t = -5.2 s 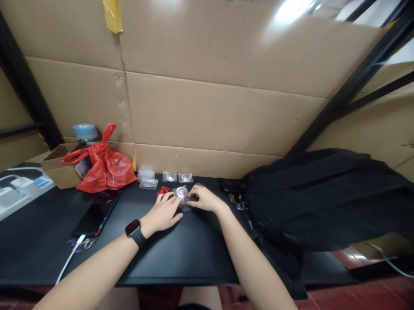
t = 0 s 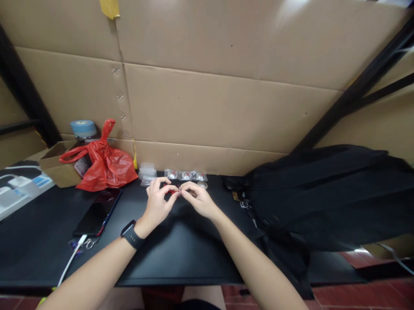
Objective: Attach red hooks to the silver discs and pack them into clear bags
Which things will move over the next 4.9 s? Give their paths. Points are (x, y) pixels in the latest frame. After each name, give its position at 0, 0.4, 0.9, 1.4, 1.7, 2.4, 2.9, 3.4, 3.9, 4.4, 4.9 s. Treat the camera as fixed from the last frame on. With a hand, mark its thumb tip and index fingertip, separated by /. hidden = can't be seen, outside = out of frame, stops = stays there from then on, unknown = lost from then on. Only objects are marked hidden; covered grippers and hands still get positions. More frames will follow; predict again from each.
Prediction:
silver disc: (180, 190) (194, 202) (191, 209) (191, 209) (191, 209) (191, 209) (191, 209) (191, 209) (189, 207) (183, 196) (185, 195)
small red hook: (179, 190) (194, 203) (192, 207) (192, 207) (192, 207) hidden hidden hidden (191, 203) (185, 192) (189, 192)
silver disc: (202, 185) (202, 185) (202, 185) (202, 187) (184, 187) (177, 191) (179, 191) (181, 198) (181, 195) stops
small red hook: hidden hidden hidden (175, 195) (176, 192) (174, 192) (177, 192) (183, 199) (177, 195) stops
left hand: (177, 193)/(177, 193) (167, 193)/(173, 186) (174, 198)/(174, 201) (177, 196)/(178, 196) (176, 193)/(176, 187) (175, 193)/(172, 189) (177, 194)/(174, 192) (182, 200)/(183, 198) (178, 197)/(179, 199) (178, 195)/(179, 196) (167, 192)/(171, 193)
right hand: (181, 193)/(180, 196) (194, 198)/(195, 201) (201, 188)/(201, 184) (201, 190)/(202, 184) (185, 197)/(184, 183) (176, 201)/(178, 188) (181, 192)/(181, 198) (184, 194)/(184, 199) (192, 205)/(191, 206) (182, 192)/(184, 192) (182, 197)/(182, 188)

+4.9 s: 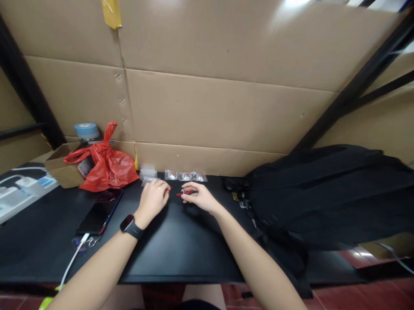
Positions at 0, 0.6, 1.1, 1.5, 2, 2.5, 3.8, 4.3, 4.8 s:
silver disc: (184, 195) (196, 182) (200, 195) (201, 205) (192, 203) (188, 198) (186, 194) stops
small red hook: (188, 192) (201, 183) (203, 193) (202, 204) (194, 203) hidden hidden hidden hidden
silver disc: (182, 195) (194, 182) (198, 196) (198, 206) (190, 204) (187, 199) (185, 194) (184, 195) (181, 194)
small red hook: (179, 195) (190, 184) hidden hidden hidden hidden hidden hidden hidden
clear plastic bag: (154, 179) (158, 175) (188, 210) (185, 200) (187, 202) (187, 202) (185, 194) (184, 195) (182, 194)
left hand: (167, 192)/(171, 193) (157, 181)/(158, 180) (189, 217)/(187, 204) (189, 214)/(189, 204) (187, 214)/(191, 191) (188, 216)/(189, 191) (178, 200)/(178, 202) (177, 197)/(176, 200) (174, 198)/(178, 191)
right hand: (181, 197)/(182, 188) (193, 190)/(194, 180) (199, 204)/(195, 192) (201, 219)/(200, 207) (193, 213)/(191, 202) (190, 203)/(187, 195) (194, 195)/(192, 197) (193, 192)/(192, 193) (188, 197)/(185, 188)

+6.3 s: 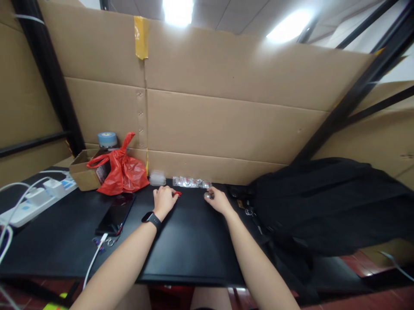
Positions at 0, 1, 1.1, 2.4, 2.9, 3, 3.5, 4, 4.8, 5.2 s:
silver disc: (208, 195) (196, 194) (195, 194) (190, 195) (194, 199) (193, 200) (191, 206) (199, 208) stops
small red hook: hidden hidden hidden (185, 196) (195, 200) (193, 201) (195, 205) (199, 206) (199, 206) hidden
silver disc: hidden hidden hidden (212, 196) hidden hidden hidden (209, 196) (196, 190) (188, 194)
left hand: (177, 194)/(176, 196) (177, 196)/(177, 198) (177, 195)/(177, 197) (186, 197)/(184, 193) (188, 200)/(190, 194) (193, 204)/(193, 195) (177, 194)/(178, 193) (167, 193)/(170, 196) (180, 195)/(180, 194) (185, 194)/(186, 196)
right hand: (207, 198)/(207, 191) (194, 199)/(195, 189) (193, 199)/(194, 189) (190, 196)/(189, 200) (196, 199)/(196, 202) (195, 200)/(195, 203) (197, 201)/(198, 206) (209, 199)/(207, 198) (196, 197)/(196, 189) (187, 202)/(188, 189)

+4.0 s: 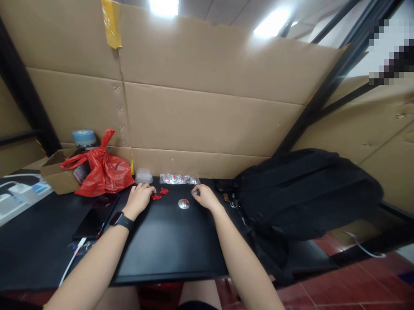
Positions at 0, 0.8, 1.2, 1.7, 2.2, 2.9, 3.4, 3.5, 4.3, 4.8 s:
silver disc: (184, 204) (184, 204) (184, 204) (184, 204) (184, 204) (177, 197) (174, 196) (174, 196) (182, 195) (196, 190)
small red hook: (185, 202) (185, 202) hidden hidden hidden (179, 199) (177, 196) (177, 196) hidden hidden
silver disc: (195, 192) (180, 187) (170, 191) (172, 191) (171, 201) (172, 195) (172, 196) (172, 196) (180, 195) (195, 189)
small red hook: hidden (165, 192) (166, 192) (168, 192) (174, 199) (169, 196) (170, 196) (170, 196) hidden hidden
clear plastic bag: hidden hidden hidden hidden hidden hidden hidden hidden (143, 179) (177, 188)
left hand: (152, 192)/(156, 195) (165, 193)/(165, 192) (169, 192)/(170, 194) (169, 193)/(170, 194) (175, 201)/(177, 200) (169, 192)/(171, 195) (170, 194)/(172, 196) (170, 194)/(171, 196) (146, 190)/(151, 184) (173, 197)/(175, 192)
right hand: (195, 195)/(194, 194) (181, 194)/(181, 186) (170, 200)/(171, 187) (174, 192)/(172, 196) (175, 194)/(176, 200) (178, 197)/(178, 195) (173, 194)/(170, 189) (173, 195)/(170, 188) (179, 199)/(175, 192) (190, 193)/(185, 185)

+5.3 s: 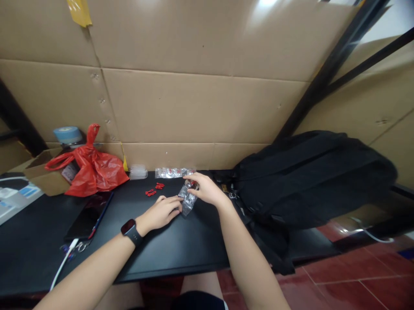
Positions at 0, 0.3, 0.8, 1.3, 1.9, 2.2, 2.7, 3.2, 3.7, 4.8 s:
silver disc: (191, 184) (189, 195) (186, 198) (184, 195) (177, 192) (174, 191) (173, 189) (173, 192) (173, 192) (172, 186)
silver disc: (189, 184) (187, 196) (185, 198) (183, 195) (176, 192) (173, 191) (172, 189) (172, 192) (173, 192) (172, 186)
clear plastic bag: (187, 199) (180, 193) (176, 193) (176, 193) (176, 194) (176, 197) (173, 189) (173, 192) (174, 192) (174, 186)
left hand: (179, 211)/(182, 213) (179, 210)/(184, 206) (177, 214)/(183, 206) (177, 216)/(184, 207) (175, 214)/(183, 206) (168, 202)/(173, 195) (166, 202)/(171, 195) (167, 192)/(165, 199) (169, 195)/(171, 190) (166, 188)/(169, 192)
right hand: (189, 191)/(182, 179) (188, 207)/(182, 196) (187, 210)/(185, 202) (184, 204)/(183, 197) (178, 192)/(178, 188) (182, 190)/(179, 193) (182, 194)/(181, 195) (180, 191)/(184, 196) (174, 199)/(173, 192) (176, 188)/(177, 181)

